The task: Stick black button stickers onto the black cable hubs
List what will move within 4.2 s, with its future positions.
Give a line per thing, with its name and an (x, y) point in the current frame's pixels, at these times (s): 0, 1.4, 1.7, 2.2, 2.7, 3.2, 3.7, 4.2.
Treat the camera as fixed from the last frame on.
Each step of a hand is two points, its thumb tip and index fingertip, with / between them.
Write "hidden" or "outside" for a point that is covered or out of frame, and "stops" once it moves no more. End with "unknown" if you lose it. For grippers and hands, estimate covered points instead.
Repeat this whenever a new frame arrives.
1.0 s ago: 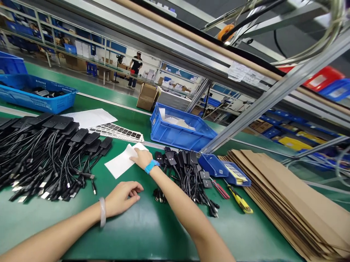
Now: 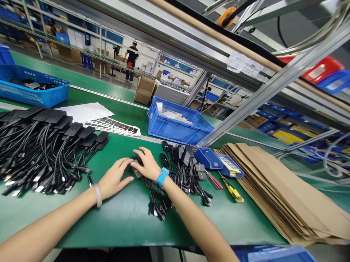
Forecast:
bunch of black cable hubs: (139, 168) (132, 187) (131, 187) (131, 187) (132, 185) (134, 184) (133, 187) (130, 185)
left hand: (132, 176)/(135, 161) (125, 195)/(130, 183) (125, 198)/(135, 176) (127, 202)/(138, 166) (124, 200)/(138, 165) (122, 200)/(139, 168) (123, 200)/(136, 163) (121, 196)/(135, 162)
right hand: (135, 162)/(136, 151) (140, 183)/(139, 184) (140, 183)/(139, 181) (141, 178)/(142, 178) (148, 174)/(146, 172) (145, 173)/(137, 163) (136, 207)/(143, 169) (126, 190)/(140, 164)

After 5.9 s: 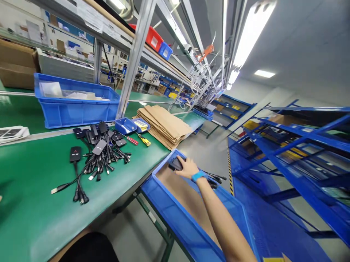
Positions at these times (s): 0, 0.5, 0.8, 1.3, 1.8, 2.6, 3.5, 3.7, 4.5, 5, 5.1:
bunch of black cable hubs: (176, 164) (169, 170) (167, 170) (162, 171) stops
bunch of black cable hubs: hidden hidden hidden hidden (23, 204) (31, 198) (27, 197) (22, 197) (26, 202) stops
right hand: (175, 171)/(177, 156) (167, 175)/(174, 168) unknown

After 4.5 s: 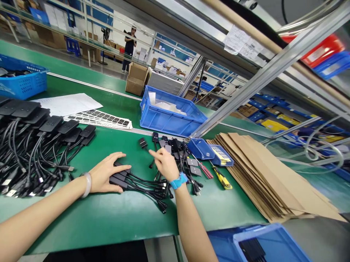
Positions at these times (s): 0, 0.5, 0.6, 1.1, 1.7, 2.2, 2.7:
left hand: (122, 191)/(131, 167) (121, 190)/(132, 163) (121, 190)/(132, 164) (121, 189)/(132, 161) (117, 188)/(131, 161) (119, 188)/(125, 152) (113, 184)/(121, 150)
right hand: (155, 160)/(146, 154) (160, 154)/(165, 151) (164, 153)/(168, 150) (146, 154)/(140, 150) (149, 134)/(149, 130) (137, 170)/(128, 154) (112, 193)/(128, 154)

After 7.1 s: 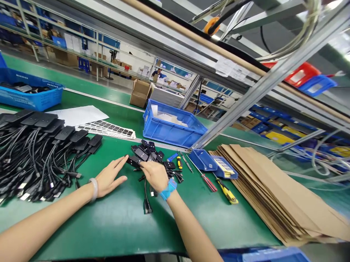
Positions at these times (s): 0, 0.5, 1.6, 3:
bunch of black cable hubs: (135, 162) (127, 183) (125, 187) (124, 189)
left hand: (125, 175)/(128, 157) (126, 187)/(127, 182) (122, 194)/(131, 184) (120, 200)/(131, 179)
right hand: (140, 170)/(138, 170) (154, 156)/(152, 157) (134, 176)/(130, 175) (154, 165)/(154, 164)

